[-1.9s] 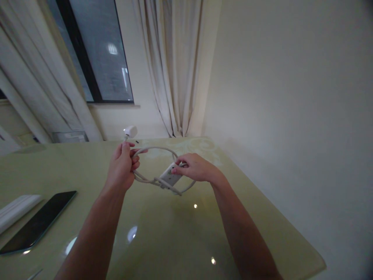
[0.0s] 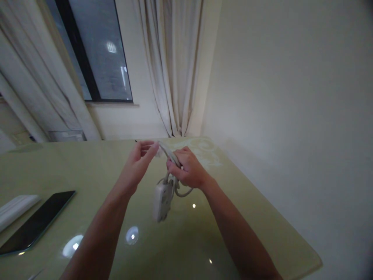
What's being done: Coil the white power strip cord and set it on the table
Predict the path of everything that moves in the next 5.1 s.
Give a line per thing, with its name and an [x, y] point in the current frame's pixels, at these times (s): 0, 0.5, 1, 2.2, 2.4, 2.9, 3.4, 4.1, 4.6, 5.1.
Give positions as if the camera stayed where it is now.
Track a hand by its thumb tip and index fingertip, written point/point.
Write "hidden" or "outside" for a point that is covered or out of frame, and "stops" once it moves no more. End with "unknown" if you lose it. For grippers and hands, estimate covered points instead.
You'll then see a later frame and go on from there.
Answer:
white power strip with cord: [167, 185] [183, 185] [171, 168] [103, 180] [108, 179] [108, 179] [108, 179] [119, 180] [157, 191] [174, 214]
left hand: [158, 145]/[156, 144] [179, 164]/[181, 163] [166, 156]/[162, 160] [133, 162]/[131, 158] [177, 193]/[178, 190] [176, 200]/[179, 197] [136, 180]/[136, 176] [128, 183]/[129, 186] [158, 197]/[154, 203] [163, 214]/[177, 204]
right hand: [167, 163]/[169, 170] [193, 144]/[193, 159] [183, 146]/[178, 149] [162, 197]/[163, 197] [164, 207]/[160, 205] [162, 209]/[156, 207] [163, 210]/[158, 204] [169, 190]/[166, 190] [180, 174]/[177, 180] [163, 196]/[162, 199]

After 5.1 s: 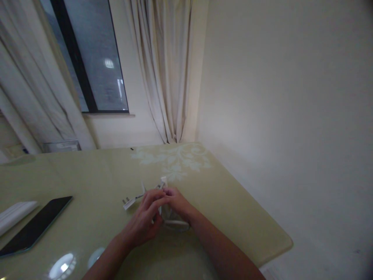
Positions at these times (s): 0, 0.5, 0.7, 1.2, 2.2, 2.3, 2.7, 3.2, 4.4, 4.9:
white power strip with cord: [164, 208] [162, 165] [163, 160] [164, 156] [154, 163] [154, 163] [150, 164] [148, 162] [119, 158] [118, 161]
left hand: [155, 211]/[168, 200] [144, 164]/[137, 157] [148, 154]/[151, 157] [141, 147]/[146, 153] [153, 151]/[146, 164] [152, 150]/[141, 162] [146, 152]/[129, 161] [142, 149]/[126, 162] [79, 156]/[84, 165] [105, 149]/[99, 155]
right hand: [155, 194]/[155, 198] [161, 157]/[160, 158] [168, 145]/[159, 153] [179, 142]/[174, 134] [152, 162]/[152, 138] [150, 165]/[153, 139] [162, 156]/[158, 159] [172, 151]/[173, 151] [168, 150]/[166, 151] [138, 169]/[137, 167]

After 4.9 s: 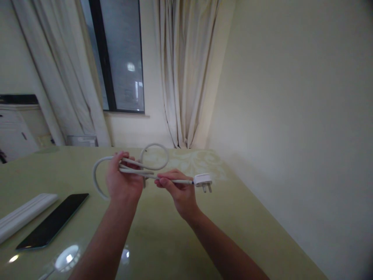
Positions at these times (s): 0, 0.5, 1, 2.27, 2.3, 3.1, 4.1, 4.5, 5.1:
white power strip with cord: [142, 170] [152, 170] [125, 167] [158, 169] [158, 169] [167, 171] [176, 181] [182, 189] [177, 192]
left hand: [128, 153]/[121, 159] [128, 153]/[129, 158] [108, 149]/[107, 151] [168, 165]/[163, 151] [169, 164]/[164, 151] [177, 161]/[169, 150] [182, 168]/[181, 161] [188, 184]/[189, 167] [176, 170]/[180, 162]
right hand: [160, 180]/[158, 177] [155, 193]/[158, 177] [166, 184]/[178, 169] [162, 179]/[168, 165] [163, 179]/[170, 164] [171, 178]/[167, 169] [178, 170]/[179, 159] [192, 159]/[187, 152] [188, 159]/[195, 160]

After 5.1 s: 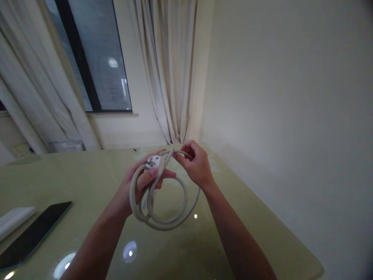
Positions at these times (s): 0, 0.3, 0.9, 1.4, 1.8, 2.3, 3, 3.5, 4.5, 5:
white power strip with cord: [161, 189] [156, 192] [152, 183] [156, 184] [156, 184] [161, 191] [152, 189] [153, 189] [172, 180] [160, 183]
left hand: [158, 166]/[165, 157] [152, 162]/[164, 150] [149, 157]/[142, 138] [145, 160]/[144, 145] [131, 161]/[144, 148] [148, 173]/[148, 159] [126, 150]/[129, 153] [119, 146]/[124, 146] [169, 165]/[171, 171] [150, 154]/[152, 161]
right hand: [172, 153]/[181, 154] [166, 159]/[165, 152] [179, 147]/[185, 157] [224, 131]/[217, 133] [222, 133]/[215, 131] [214, 135]/[206, 133] [210, 132]/[206, 131] [236, 136]/[235, 136] [168, 155]/[166, 153] [162, 163]/[166, 164]

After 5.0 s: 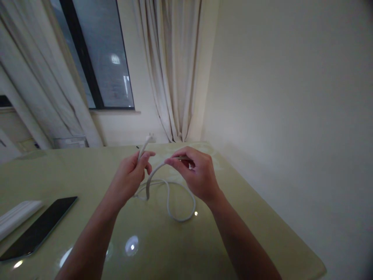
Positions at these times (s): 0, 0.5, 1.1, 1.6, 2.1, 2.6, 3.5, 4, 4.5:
white power strip with cord: [163, 181] [176, 178] [173, 182] [182, 153] [176, 146] [166, 150] [139, 159] [161, 155] [169, 163]
left hand: [153, 152]/[155, 159] [168, 168]/[167, 178] [159, 161]/[160, 164] [147, 162]/[146, 163] [143, 153]/[133, 161] [138, 147]/[140, 149] [100, 158]/[101, 176] [138, 154]/[138, 161] [134, 145]/[138, 164]
right hand: [166, 161]/[170, 162] [178, 150]/[179, 154] [168, 167]/[174, 172] [229, 130]/[220, 144] [230, 127]/[223, 133] [213, 135]/[205, 143] [148, 165]/[147, 188] [173, 149]/[169, 161] [172, 151]/[181, 168]

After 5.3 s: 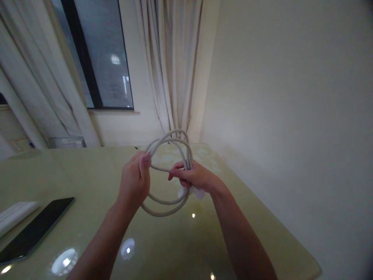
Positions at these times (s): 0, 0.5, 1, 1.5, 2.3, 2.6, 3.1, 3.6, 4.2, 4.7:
white power strip with cord: [170, 171] [175, 179] [175, 179] [168, 171] [179, 178] [168, 169] [165, 180] [171, 179] [178, 180] [206, 177]
left hand: [149, 155]/[150, 170] [168, 166]/[168, 169] [170, 167]/[165, 173] [153, 158]/[155, 164] [171, 168]/[174, 180] [158, 153]/[154, 165] [155, 150]/[155, 162] [143, 149]/[149, 167] [156, 164]/[165, 165] [196, 163]/[196, 163]
right hand: [169, 172]/[170, 180] [164, 187]/[167, 192] [162, 184]/[173, 187] [170, 164]/[168, 165] [177, 165]/[178, 159] [172, 166]/[171, 159] [168, 161]/[175, 172] [169, 161]/[176, 170] [174, 157]/[181, 166] [202, 159]/[203, 165]

